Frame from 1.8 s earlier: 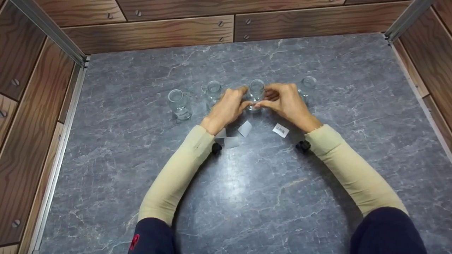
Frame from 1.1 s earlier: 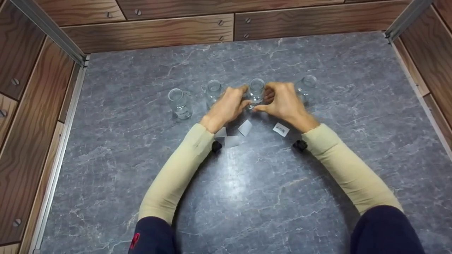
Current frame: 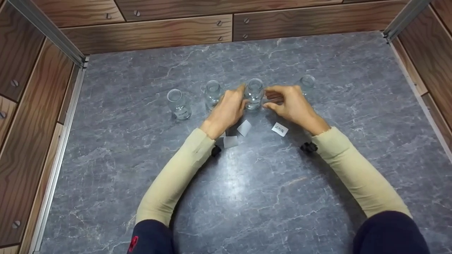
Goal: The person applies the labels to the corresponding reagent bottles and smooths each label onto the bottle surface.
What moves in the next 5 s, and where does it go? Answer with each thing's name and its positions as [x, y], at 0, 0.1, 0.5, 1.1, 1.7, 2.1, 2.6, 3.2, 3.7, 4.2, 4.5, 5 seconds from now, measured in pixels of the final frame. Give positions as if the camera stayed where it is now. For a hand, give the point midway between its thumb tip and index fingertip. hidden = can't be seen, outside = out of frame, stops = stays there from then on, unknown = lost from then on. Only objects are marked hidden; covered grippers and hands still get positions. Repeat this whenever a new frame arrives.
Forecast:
white printed label: [280, 129] [280, 129] [280, 129] [278, 129] [281, 130] [281, 129] [281, 130] [280, 131] [281, 131] [280, 130] [280, 123] [277, 115]
left hand: [253, 99] [252, 98] [251, 105] [264, 118] [277, 125] [281, 128] [282, 128] [280, 128] [278, 130] [277, 129] [278, 123] [272, 114]
right hand: [269, 103] [271, 104] [276, 113] [286, 129] [290, 135] [290, 135] [290, 135] [290, 135] [289, 135] [289, 133] [290, 125] [285, 116]

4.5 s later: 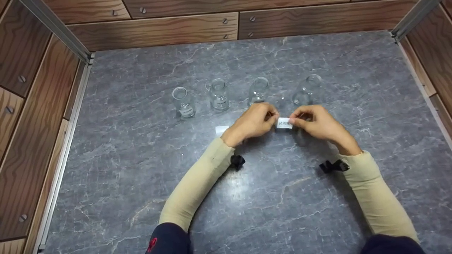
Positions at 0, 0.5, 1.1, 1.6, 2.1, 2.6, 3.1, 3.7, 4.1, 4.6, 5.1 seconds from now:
white printed label: [285, 123] [282, 114] [282, 117] [281, 117] [281, 116] [282, 112] [281, 107] [282, 107] [283, 108] [289, 105] [301, 98]
left hand: [283, 123] [277, 113] [278, 115] [278, 117] [278, 117] [281, 114] [284, 115] [285, 115] [281, 111] [276, 107] [274, 107]
right hand: [295, 125] [291, 116] [291, 119] [289, 119] [290, 118] [289, 117] [285, 119] [289, 117] [293, 115] [300, 112] [314, 106]

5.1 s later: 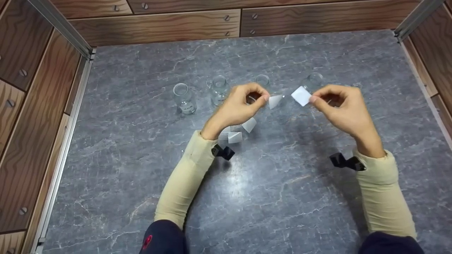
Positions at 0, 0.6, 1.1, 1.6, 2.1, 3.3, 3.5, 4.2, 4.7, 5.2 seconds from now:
white printed label: [302, 96] [295, 99] [292, 101] [292, 101] [292, 97] [287, 100] [289, 102] [289, 100] stops
white label backing paper: [275, 101] [277, 128] stops
left hand: [274, 104] [275, 129] [266, 126] [276, 114] [289, 111] [289, 113] [288, 113] [285, 106] stops
right hand: [315, 104] [309, 107] [305, 110] [305, 109] [305, 107] [295, 110] [295, 110] [300, 104] stops

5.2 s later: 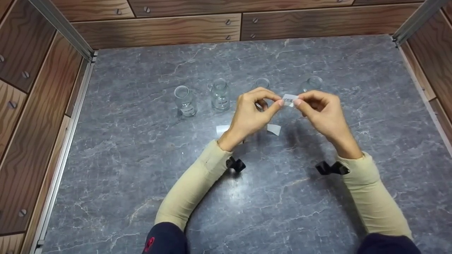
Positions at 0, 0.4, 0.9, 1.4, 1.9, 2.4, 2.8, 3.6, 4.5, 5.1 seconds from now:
white printed label: [290, 100] [298, 108] [309, 106] [309, 104] [310, 102] [310, 102] [310, 101] [309, 105] stops
left hand: [287, 107] [295, 112] [307, 113] [307, 109] [308, 107] [306, 106] [314, 95] [310, 99] stops
right hand: [299, 107] [309, 114] [318, 111] [318, 108] [318, 107] [320, 105] [320, 104] [319, 108] [315, 104] [318, 104]

